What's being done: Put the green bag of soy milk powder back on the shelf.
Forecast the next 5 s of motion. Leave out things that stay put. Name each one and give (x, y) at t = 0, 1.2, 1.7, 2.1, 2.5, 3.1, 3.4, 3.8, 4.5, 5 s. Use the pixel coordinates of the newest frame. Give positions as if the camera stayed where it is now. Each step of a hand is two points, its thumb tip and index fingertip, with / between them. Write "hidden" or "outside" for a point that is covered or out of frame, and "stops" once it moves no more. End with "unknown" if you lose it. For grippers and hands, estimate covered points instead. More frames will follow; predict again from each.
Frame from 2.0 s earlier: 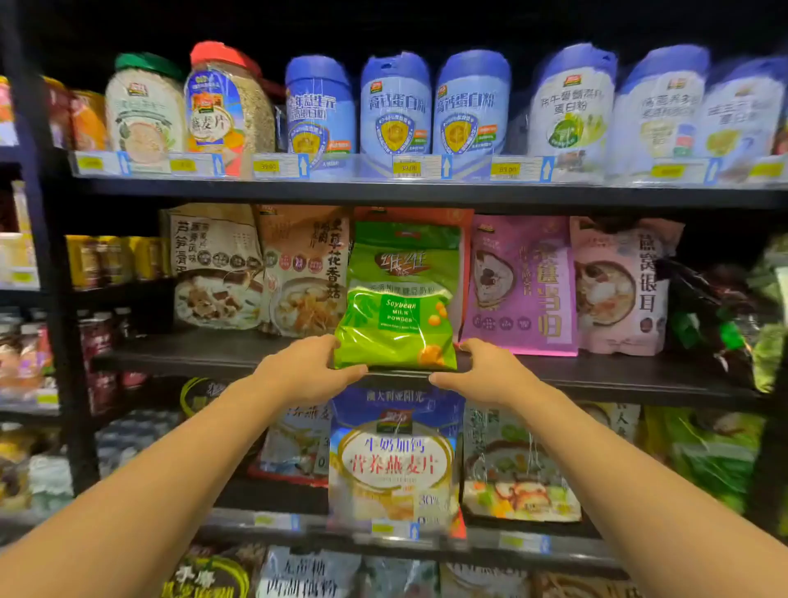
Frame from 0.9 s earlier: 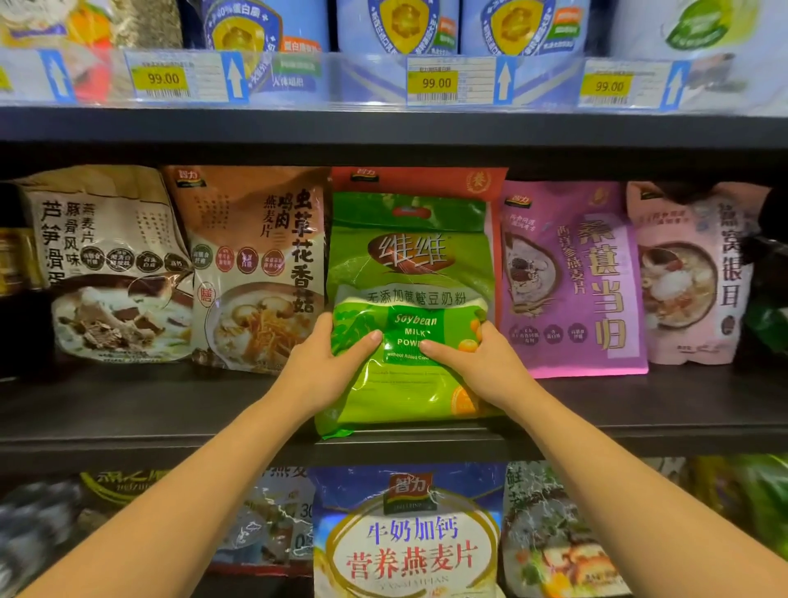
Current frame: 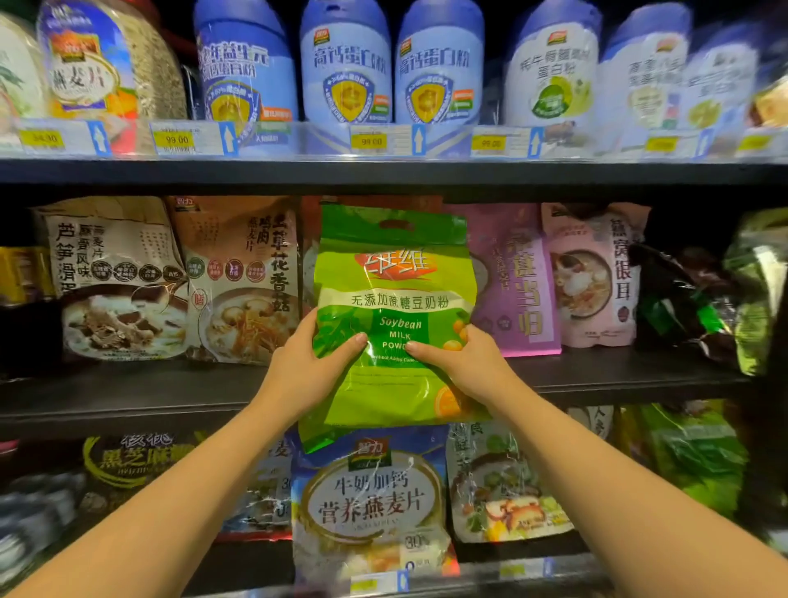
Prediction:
green soy milk powder bag: (392, 323) outside outside outside outside outside outside outside outside outside
left hand: (363, 336)/(346, 310) outside outside outside outside outside outside outside outside outside
right hand: (407, 341)/(441, 322) outside outside outside outside outside outside outside outside outside

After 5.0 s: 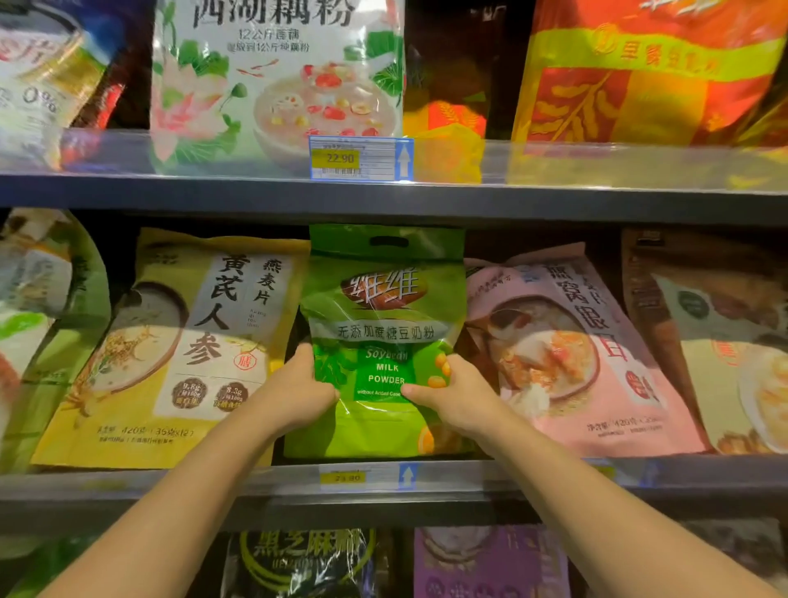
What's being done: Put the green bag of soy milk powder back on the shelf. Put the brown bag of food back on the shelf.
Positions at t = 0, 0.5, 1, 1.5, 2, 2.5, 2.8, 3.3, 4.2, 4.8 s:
orange-brown chicken oatmeal bag: (723, 345) (723, 345) (723, 345) (723, 345) (723, 345) (723, 345) (734, 348) (743, 349) (778, 342) outside
left hand: (334, 388)/(313, 358) (336, 389)/(315, 356) (455, 372)/(430, 317) (626, 368)/(573, 344) (679, 358)/(622, 314) (762, 355)/(636, 357) outside/(650, 366) (766, 370)/(714, 363) (742, 331)/(725, 322) (756, 341)/(747, 340)
right hand: (400, 385)/(423, 361) (402, 387)/(434, 366) (476, 359)/(505, 315) (698, 357)/(708, 311) outside (775, 363)/outside (762, 361)/(786, 357) (775, 374)/(756, 364) outside outside

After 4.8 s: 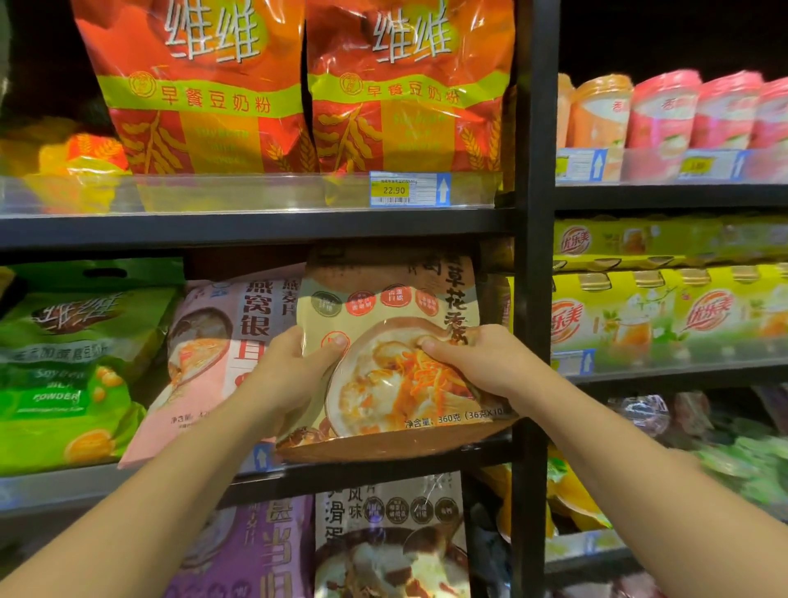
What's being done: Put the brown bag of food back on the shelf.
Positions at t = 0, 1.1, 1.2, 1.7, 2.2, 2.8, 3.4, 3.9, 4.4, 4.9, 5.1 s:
orange-brown chicken oatmeal bag: (392, 345) (11, 564) outside outside hidden hidden hidden hidden hidden hidden outside
left hand: (342, 333)/(346, 333) outside outside outside unknown
right hand: (423, 338)/(435, 348) (99, 550)/(136, 531) outside/(62, 533) outside unknown

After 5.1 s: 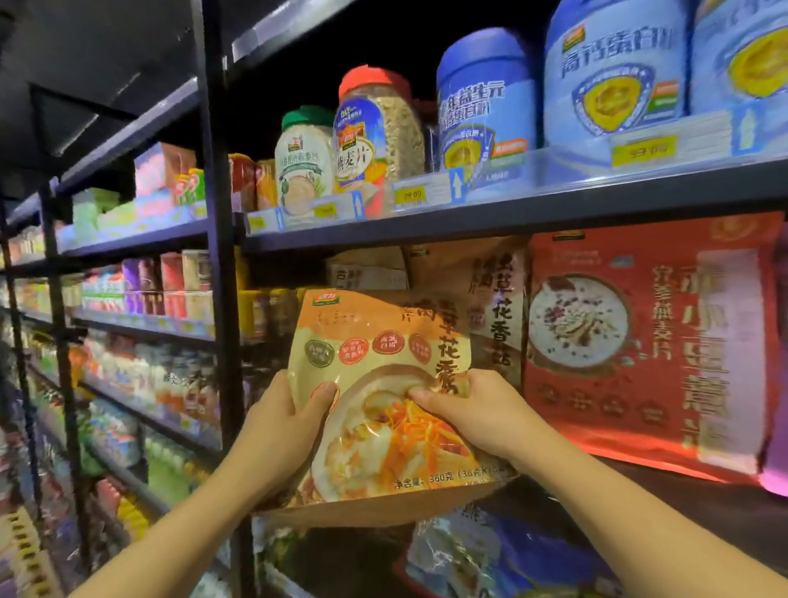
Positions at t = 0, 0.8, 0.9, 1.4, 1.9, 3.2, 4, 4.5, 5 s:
orange-brown chicken oatmeal bag: (382, 397) (456, 350) (464, 348) (472, 345) (473, 343) (476, 332) (476, 332) hidden hidden
left hand: (330, 379)/(317, 372) (396, 343)/(396, 334) (405, 345)/(404, 343) (409, 359)/(405, 353) (412, 369)/(409, 349) (390, 483)/(408, 417) unknown
right hand: (415, 390)/(423, 390) (459, 365)/(477, 355) (468, 365)/(485, 362) (478, 381)/(506, 371) (480, 386)/(497, 380) (491, 538)/(599, 534) unknown

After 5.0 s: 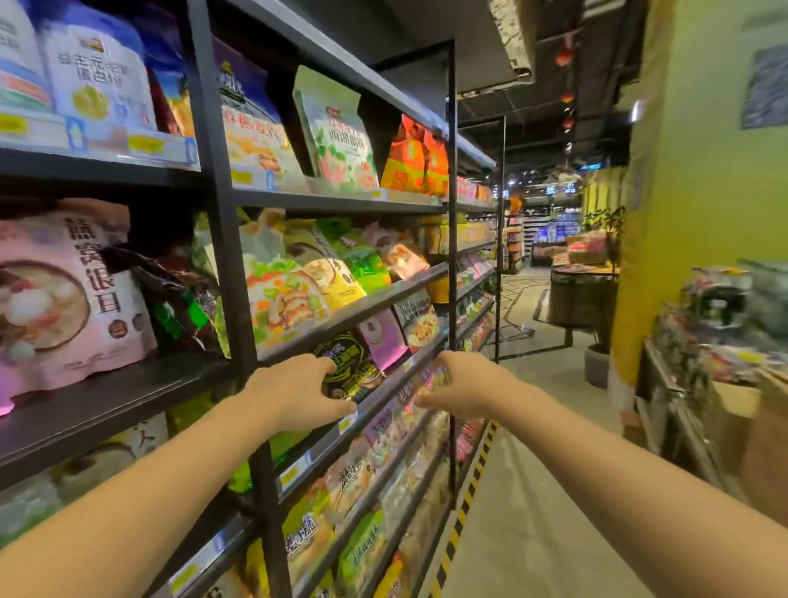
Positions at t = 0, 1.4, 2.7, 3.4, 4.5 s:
left hand: (363, 400)/(340, 360) (464, 307)/(448, 301) (441, 306)/(422, 307) (421, 329)/(409, 334) (430, 327)/(410, 329)
right hand: (413, 396)/(435, 362) (475, 303)/(479, 293) (437, 306)/(433, 302) (429, 324)/(424, 319) (433, 319)/(425, 316)

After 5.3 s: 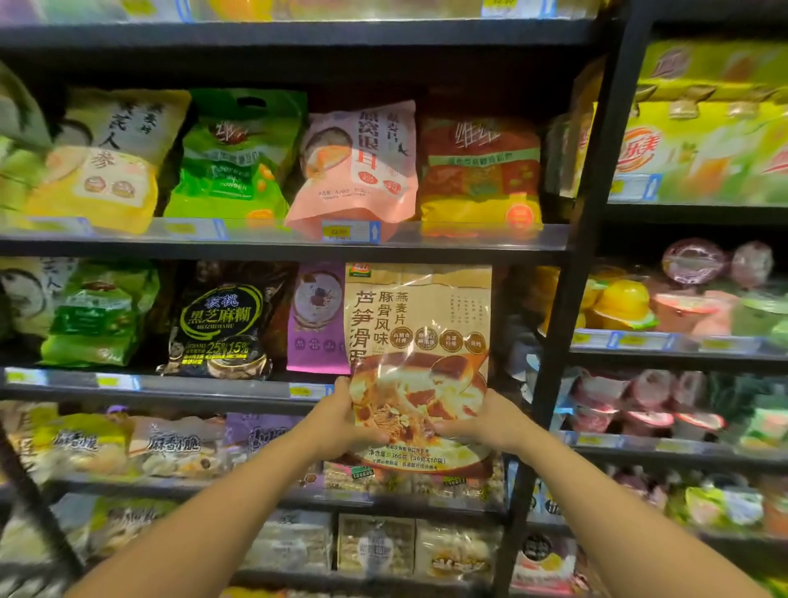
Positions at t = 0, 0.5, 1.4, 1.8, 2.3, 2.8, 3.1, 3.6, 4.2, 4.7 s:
beige-brown pork flavor oatmeal bag: (416, 367) (403, 376) (204, 292) (56, 261) outside outside outside outside outside outside
left hand: (391, 438)/(364, 389) (371, 462)/(356, 400) (163, 387)/(146, 340) (18, 367)/outside outside outside outside outside outside outside
right hand: (428, 427)/(444, 398) (423, 453)/(435, 422) (227, 372)/(266, 329) (105, 339)/(130, 302) outside outside outside outside outside outside

